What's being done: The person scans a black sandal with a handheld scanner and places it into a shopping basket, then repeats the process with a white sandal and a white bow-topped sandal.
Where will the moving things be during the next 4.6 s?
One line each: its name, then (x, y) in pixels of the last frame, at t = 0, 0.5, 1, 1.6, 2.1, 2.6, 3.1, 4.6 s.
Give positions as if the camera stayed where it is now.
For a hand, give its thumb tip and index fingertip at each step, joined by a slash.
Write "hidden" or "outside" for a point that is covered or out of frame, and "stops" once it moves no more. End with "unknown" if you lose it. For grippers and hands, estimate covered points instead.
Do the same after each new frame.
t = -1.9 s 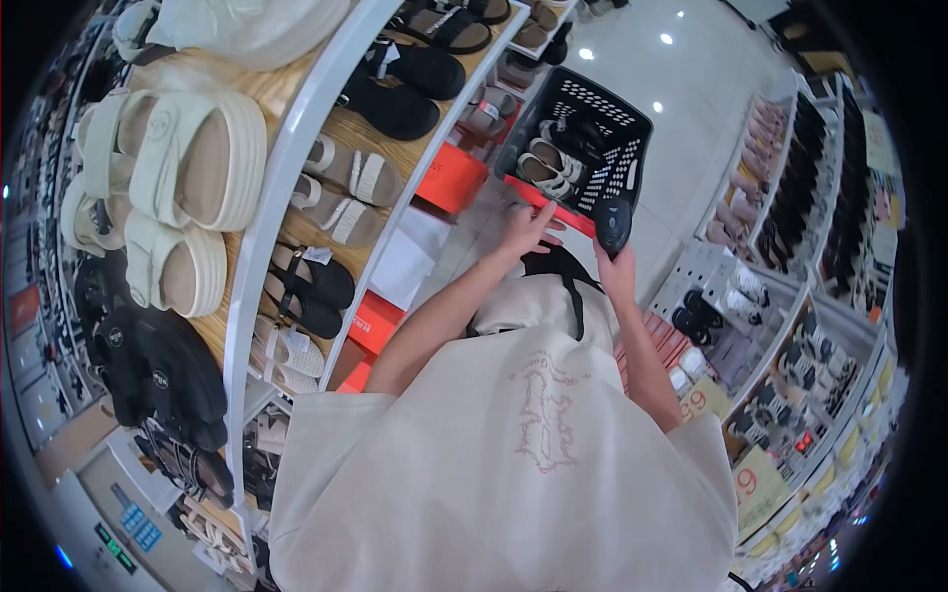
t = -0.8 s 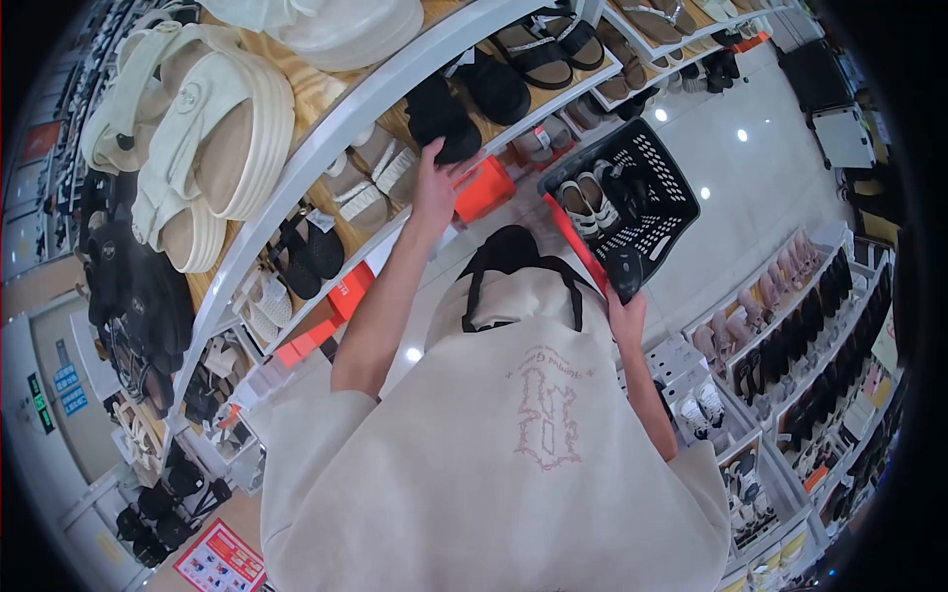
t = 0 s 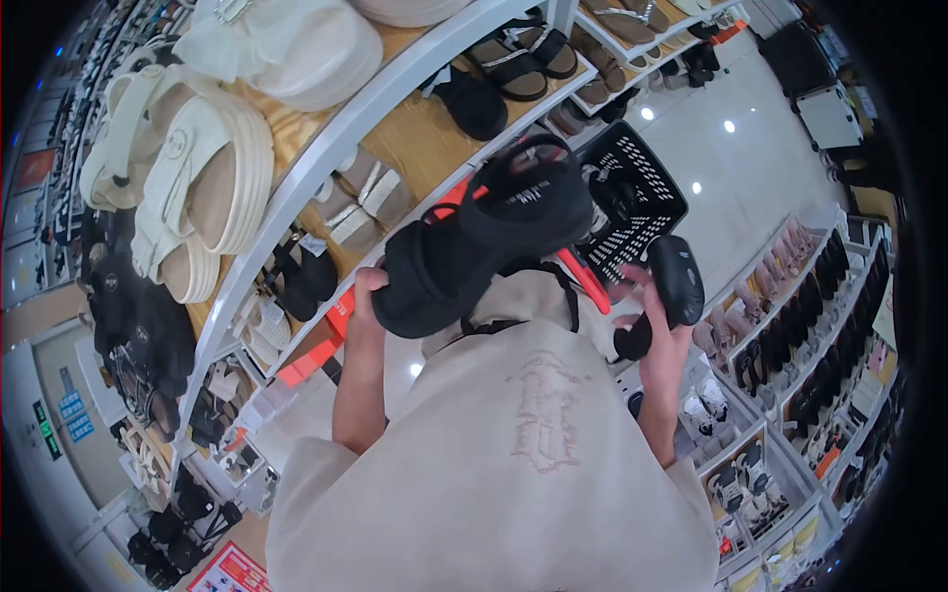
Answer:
black handheld barcode scanner: (675, 280) (702, 263) (709, 256) (717, 279) (715, 271) (723, 273) hidden (714, 265)
black platform sandal with buckle: (481, 237) (550, 249) (557, 233) (562, 245) (560, 244) (566, 243) (571, 243) (565, 237)
left hand: (379, 278)/(418, 235) (423, 221)/(500, 242) (410, 213)/(474, 200) (472, 270)/(469, 213) (477, 252)/(468, 236) (485, 256)/(474, 227) (507, 267)/(484, 214) (511, 277)/(489, 233)
right hand: (642, 288)/(636, 266) (667, 266)/(681, 242) (683, 253)/(692, 231) (683, 277)/(696, 257) (683, 268)/(693, 252) (689, 270)/(703, 251) unknown

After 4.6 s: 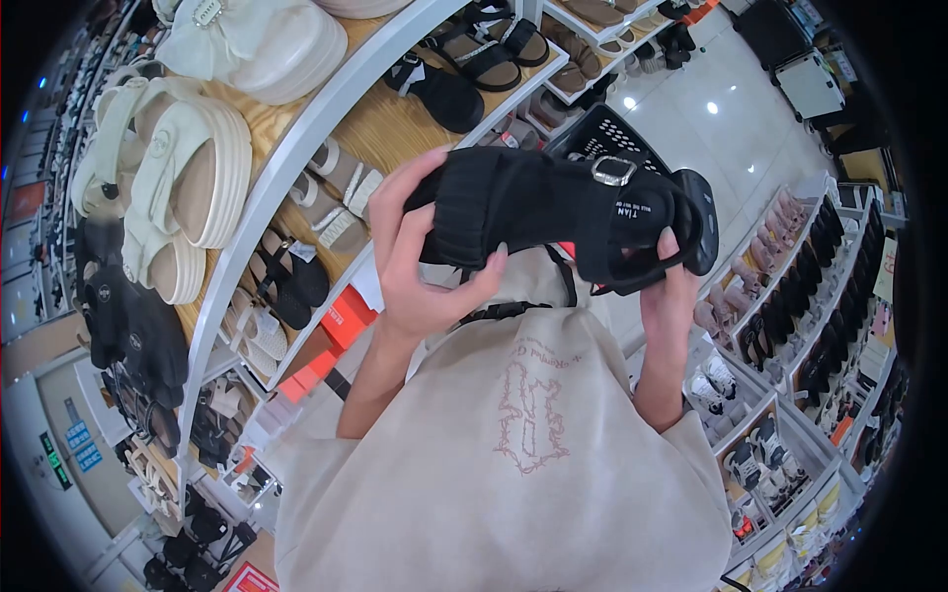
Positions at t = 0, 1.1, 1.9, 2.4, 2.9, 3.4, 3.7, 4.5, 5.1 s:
black handheld barcode scanner: (701, 222) (681, 321) (686, 312) (669, 298) (667, 301) (661, 328) (668, 334) (701, 253) (655, 253)
black platform sandal with buckle: (545, 210) (522, 259) (510, 273) (507, 263) (528, 240) (541, 228) (552, 224) (554, 191) (463, 239)
left hand: (490, 246)/(462, 201) (491, 270)/(438, 205) (452, 290)/(446, 269) (430, 240)/(423, 210) (415, 209)/(395, 191) (557, 311)/(524, 253) (554, 311)/(529, 255) (546, 289)/(534, 231) (541, 276)/(512, 200)
right hand: (661, 234)/(665, 203) (599, 319)/(654, 250) (606, 305)/(657, 236) (593, 304)/(632, 222) (581, 286)/(629, 225) (579, 288)/(630, 239) (585, 288)/(655, 242) (673, 247)/(656, 217) (612, 265)/(601, 233)

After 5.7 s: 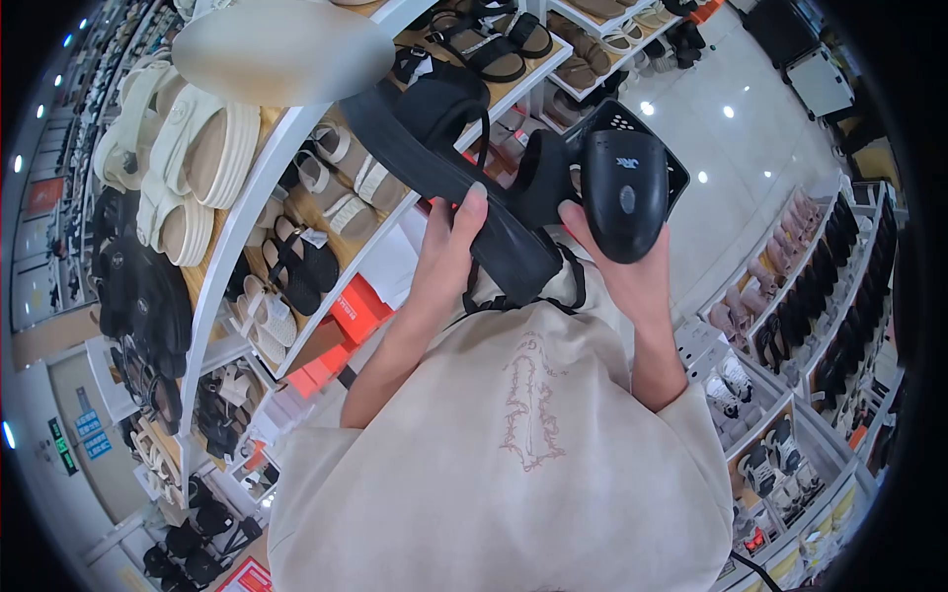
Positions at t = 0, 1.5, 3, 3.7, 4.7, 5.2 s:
black handheld barcode scanner: (624, 195) (507, 164) (611, 186) (638, 278) (595, 290) (602, 285)
black platform sandal with buckle: (459, 178) (435, 125) (401, 113) stops
black platform sandal with buckle and tag: (440, 74) (440, 74) (527, 92) (548, 126) (492, 135) (496, 129)
left hand: (476, 187)/(483, 185) (439, 151)/(456, 152) (547, 169)/(541, 134) (529, 141)/(506, 111) (460, 132)/(461, 131) (453, 133)/(463, 133)
right hand: (563, 213)/(577, 192) (478, 176)/(483, 170) (569, 192)/(584, 172) (584, 256)/(629, 200) (566, 258)/(590, 215) (569, 253)/(598, 209)

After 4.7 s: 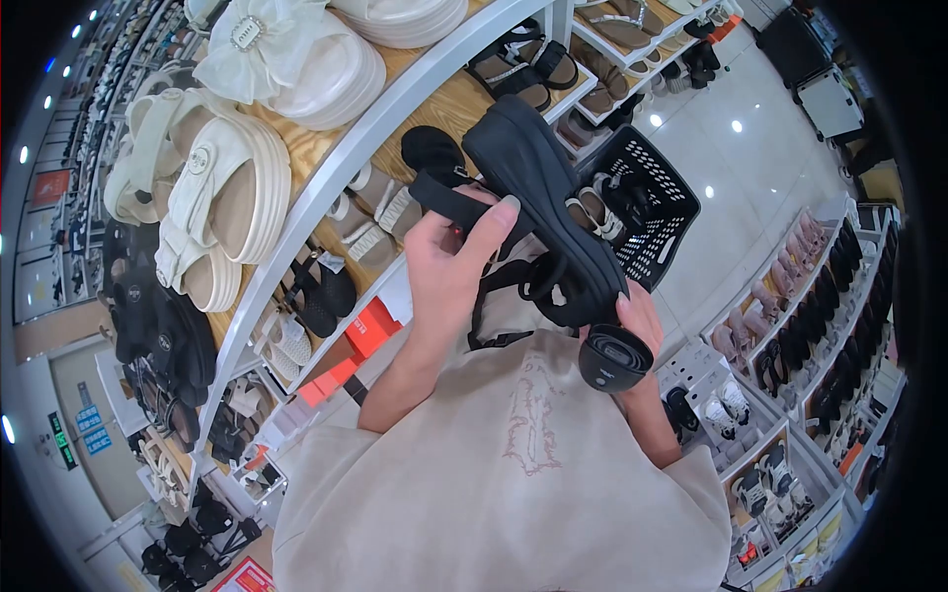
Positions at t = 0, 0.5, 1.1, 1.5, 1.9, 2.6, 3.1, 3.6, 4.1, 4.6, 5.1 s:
black handheld barcode scanner: (615, 357) (621, 354) (621, 364) (620, 373) (636, 359) (679, 280) (677, 286) (685, 274) (677, 267) (635, 308) (621, 317)
black platform sandal with buckle and tag: (536, 215) (541, 209) (540, 220) (541, 231) (547, 229) (595, 229) (574, 245) (579, 214) (573, 179) (581, 165) (564, 169)
left hand: (507, 214)/(505, 208) (500, 214)/(507, 210) (497, 233)/(498, 210) (506, 250)/(499, 224) (516, 263)/(507, 212) (566, 247)/(476, 152) (592, 257)/(448, 153) (612, 271)/(503, 155) (637, 315)/(561, 191) (598, 275)/(583, 229) (583, 262)/(558, 232)
right hand: (590, 320)/(618, 292) (593, 317)/(626, 288) (597, 323)/(628, 298) (592, 332)/(625, 313) (586, 329)/(630, 285) (658, 301)/(634, 262) (658, 311)/(628, 266) (667, 298)/(624, 258) (645, 288)/(621, 253) (592, 289)/(635, 240) (580, 300)/(622, 251)

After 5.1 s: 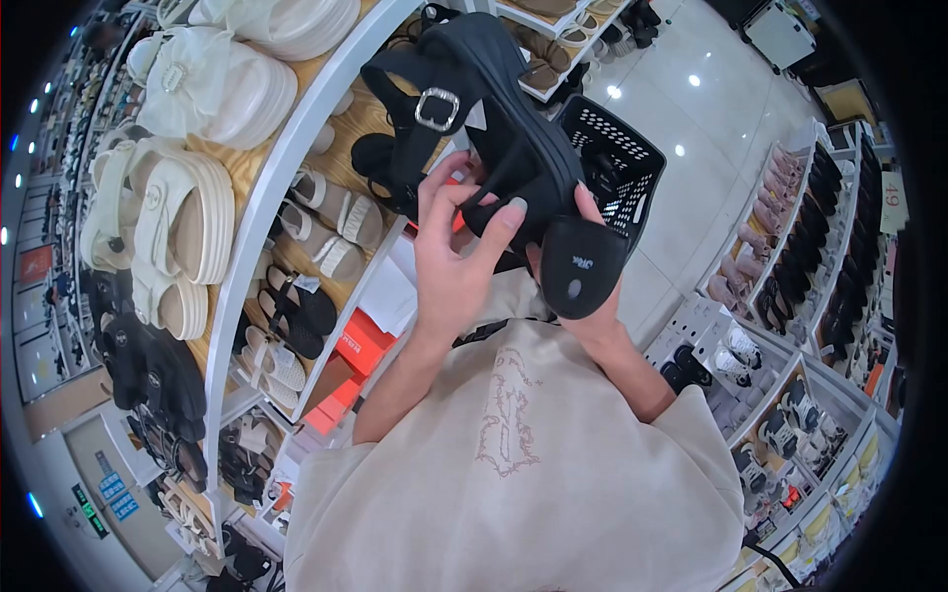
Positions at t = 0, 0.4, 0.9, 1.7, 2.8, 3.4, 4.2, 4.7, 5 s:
black handheld barcode scanner: (581, 266) (605, 253) (607, 318) (665, 396) (771, 290) (739, 221) (725, 204) (698, 211) (700, 207)
black platform sandal with buckle and tag: (481, 130) (502, 181) (505, 270) (565, 407) (722, 297) (675, 214) (652, 210) (623, 224) (622, 216)
left hand: (518, 215)/(489, 192) (490, 208)/(488, 201) (475, 293)/(486, 276) (555, 501)/(533, 470) (728, 312)/(713, 292) (685, 233)/(658, 188) (637, 198)/(631, 170) (546, 225)/(555, 205) (545, 255)/(575, 222)
right hand: (533, 259)/(564, 199) (540, 268)/(566, 195) (542, 342)/(560, 260) (624, 419)/(627, 371) (746, 324)/(738, 302) (710, 253)/(704, 220) (702, 243)/(679, 196) (682, 247)/(656, 212) (686, 240)/(657, 219)

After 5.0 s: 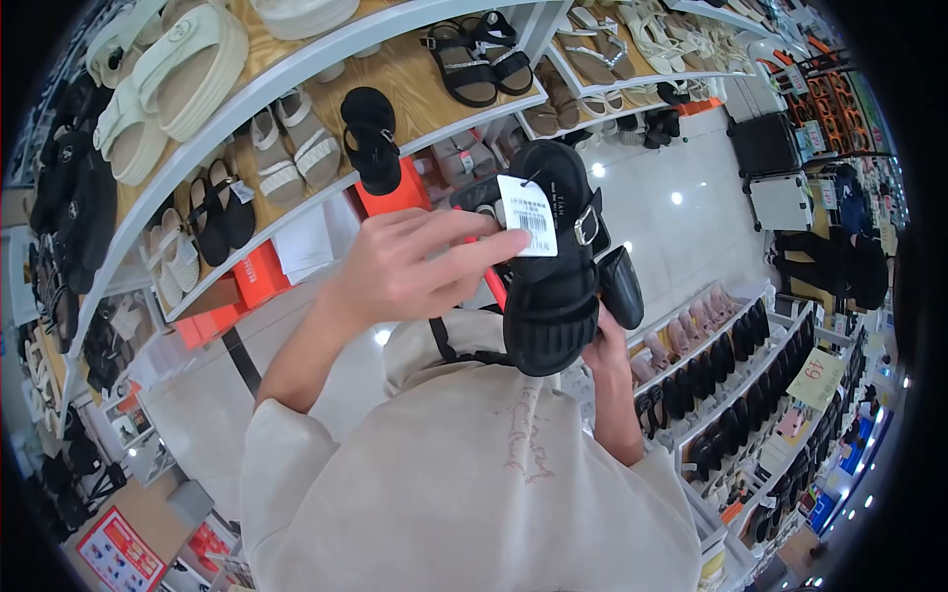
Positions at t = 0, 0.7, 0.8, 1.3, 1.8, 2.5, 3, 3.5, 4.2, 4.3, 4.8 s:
black handheld barcode scanner: (621, 287) (591, 295) (584, 301) (602, 301) (524, 316) (526, 312) (547, 266) (562, 281) (561, 307) (565, 306) (557, 314)
black platform sandal with buckle and tag: (550, 259) (507, 260) (498, 263) (460, 235) (426, 224) (415, 217) (435, 239) (464, 234) (473, 241) (474, 242) (464, 251)
left hand: (471, 254)/(510, 236) (417, 236)/(470, 189) (434, 233)/(468, 190) (422, 252)/(410, 178) (443, 280)/(369, 201) (444, 273)/(351, 203) (379, 218)/(399, 199) (402, 196)/(428, 185) (443, 216)/(435, 185) (446, 220)/(427, 180) (435, 212)/(396, 174)
right hand: (595, 307)/(577, 280) (548, 315)/(555, 270) (540, 320)/(550, 272) (567, 325)/(576, 307) (509, 362)/(510, 335) (512, 361)/(511, 340) (516, 295)/(520, 284) (519, 290)/(547, 239) (512, 314)/(535, 266) (516, 313)/(539, 264) (510, 320)/(530, 273)

